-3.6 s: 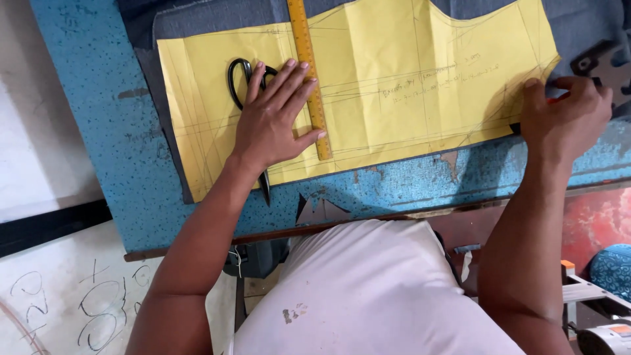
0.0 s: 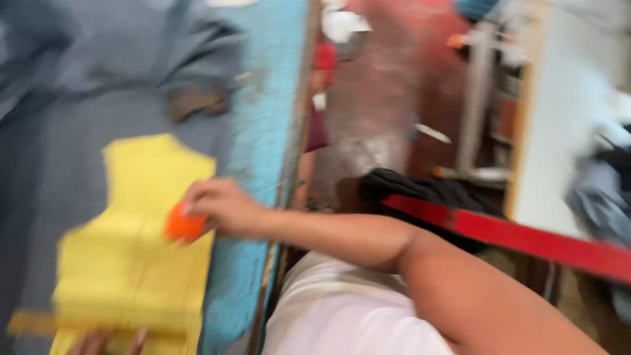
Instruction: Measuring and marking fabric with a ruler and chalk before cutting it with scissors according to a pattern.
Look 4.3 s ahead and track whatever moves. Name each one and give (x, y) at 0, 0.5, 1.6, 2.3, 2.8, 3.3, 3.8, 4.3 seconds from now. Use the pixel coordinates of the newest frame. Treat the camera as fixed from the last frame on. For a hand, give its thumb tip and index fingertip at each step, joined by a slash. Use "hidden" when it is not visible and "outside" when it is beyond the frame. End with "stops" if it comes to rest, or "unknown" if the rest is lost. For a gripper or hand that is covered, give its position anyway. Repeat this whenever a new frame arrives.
yellow paper pattern: (138, 251) (138, 251) (138, 251) (138, 251) (136, 271) (120, 299) (122, 302) (130, 290)
orange-yellow ruler: (94, 325) (46, 348) (73, 342) outside outside outside stops
black tailor's scissors: outside outside outside (104, 325) stops
orange tailor's chalk: (184, 223) hidden (159, 352) outside outside outside outside outside
left hand: (138, 340)/(109, 331) (93, 352)/(98, 351) (112, 351)/(101, 341) outside outside outside outside outside
right hand: (184, 216)/(183, 213) outside (147, 354)/outside outside outside outside outside outside

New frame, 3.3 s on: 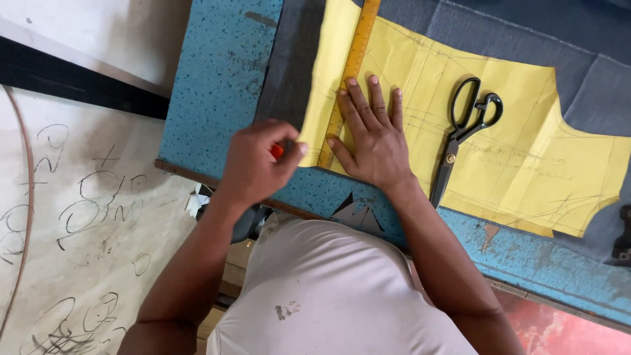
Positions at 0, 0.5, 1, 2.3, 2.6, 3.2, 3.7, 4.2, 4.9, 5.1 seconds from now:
yellow paper pattern: (439, 123) (434, 123) (439, 129) (444, 126) (444, 126) (443, 142) (482, 149) (404, 66) (352, 22) outside
orange-yellow ruler: (353, 64) (353, 64) (353, 64) (353, 64) (353, 64) (358, 60) (465, 97) (502, 119) (397, 215) (307, 182)
black tailor's scissors: (456, 141) (456, 141) (456, 141) (456, 141) (456, 141) (456, 141) (460, 145) (500, 154) (496, 177) (496, 177)
orange tailor's chalk: (277, 151) (295, 116) (310, 88) (329, 73) (310, 126) (271, 102) (315, 96) (185, 13) outside outside
left hand: (301, 144)/(301, 147) (283, 111)/(287, 116) (324, 91)/(318, 76) (332, 78)/(334, 65) (311, 122)/(315, 112) (300, 106)/(285, 104) (347, 106)/(337, 105) outside outside outside
right hand: (327, 138)/(340, 93) (327, 135)/(339, 88) (326, 135)/(343, 90) (344, 137)/(349, 96) (348, 134)/(346, 92) (360, 149)/(368, 115) (440, 172)/(461, 171) (484, 192)/(496, 185) (439, 252)/(443, 225) (361, 218)/(353, 185)

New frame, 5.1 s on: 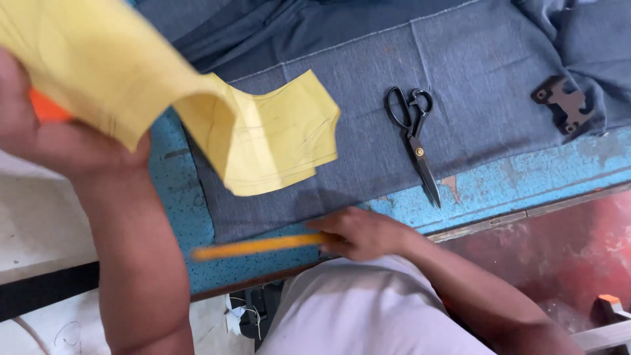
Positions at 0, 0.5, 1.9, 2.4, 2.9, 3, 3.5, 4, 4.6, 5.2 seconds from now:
yellow paper pattern: (187, 94) (100, 21) hidden (408, 3) stops
orange-yellow ruler: (266, 245) outside hidden outside hidden hidden hidden hidden hidden hidden
brown metal fabric weight: (564, 104) (564, 104) (564, 104) (564, 104) (559, 95) (557, 93) (504, 84) (357, 141) stops
right hand: (324, 244)/(305, 222) (354, 9)/outside unknown

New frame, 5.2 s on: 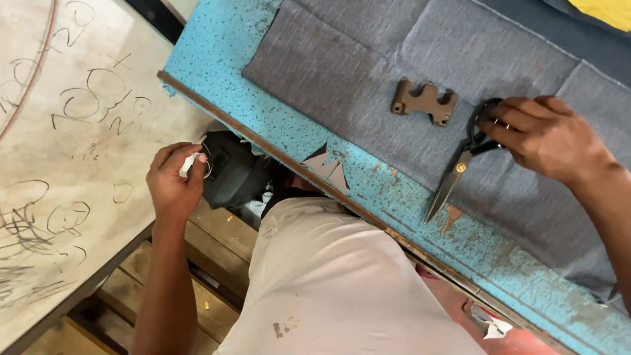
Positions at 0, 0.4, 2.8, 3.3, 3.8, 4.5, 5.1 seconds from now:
black tailor's scissors: (466, 155) (468, 161) (243, 119) (244, 117) (242, 115) (247, 100) (251, 78)
right hand: (511, 133)/(485, 124) (514, 139)/(494, 132) (196, 125)/(208, 145) (195, 121)/(208, 140) (193, 117)/(205, 139) (203, 104)/(214, 124) (211, 83)/(221, 110)

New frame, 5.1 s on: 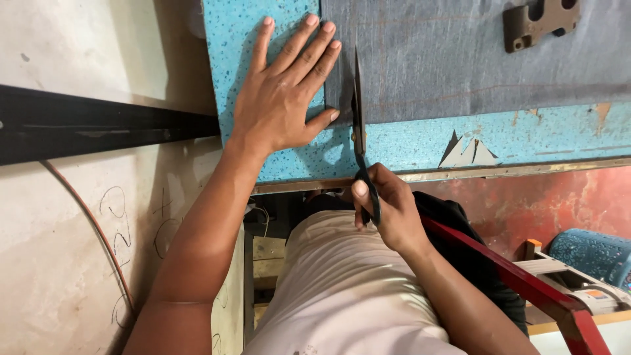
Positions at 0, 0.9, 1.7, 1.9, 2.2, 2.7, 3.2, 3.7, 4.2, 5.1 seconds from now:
black tailor's scissors: (359, 138) (361, 108) (363, 72) (363, 54) (363, 32) (358, 20) (373, 29) (365, 24) (360, 4) outside
left hand: (343, 106)/(342, 40) (343, 108)/(339, 36) (339, 111)/(341, 40) (339, 111)/(339, 41) (337, 112)/(339, 42) (339, 113)/(340, 45) outside outside outside outside
right hand: (355, 183)/(368, 197) (356, 148)/(369, 165) (364, 104)/(360, 130) (359, 86)/(359, 114) (360, 59)/(358, 95) (348, 52)/(352, 77) (353, 57)/(356, 78) (351, 52)/(365, 82) (353, 35)/(364, 69) outside/(365, 32)

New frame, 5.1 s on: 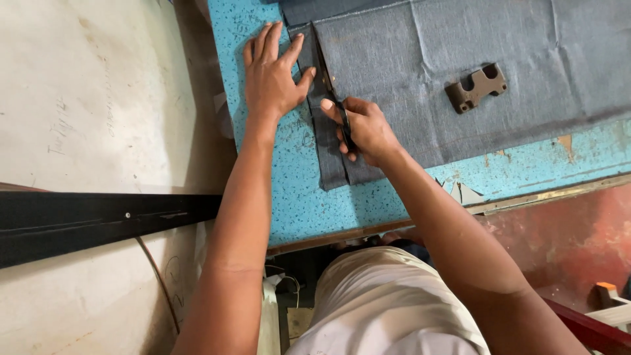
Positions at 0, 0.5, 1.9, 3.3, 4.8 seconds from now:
black tailor's scissors: (332, 89) (331, 84) outside outside outside
brown metal fabric weight: (476, 88) (476, 88) (524, 85) (515, 98) hidden
left hand: (313, 65)/(300, 34) (312, 67)/(300, 35) (621, 72)/(616, 56) outside unknown
right hand: (324, 102)/(340, 121) (324, 96)/(335, 116) outside outside outside

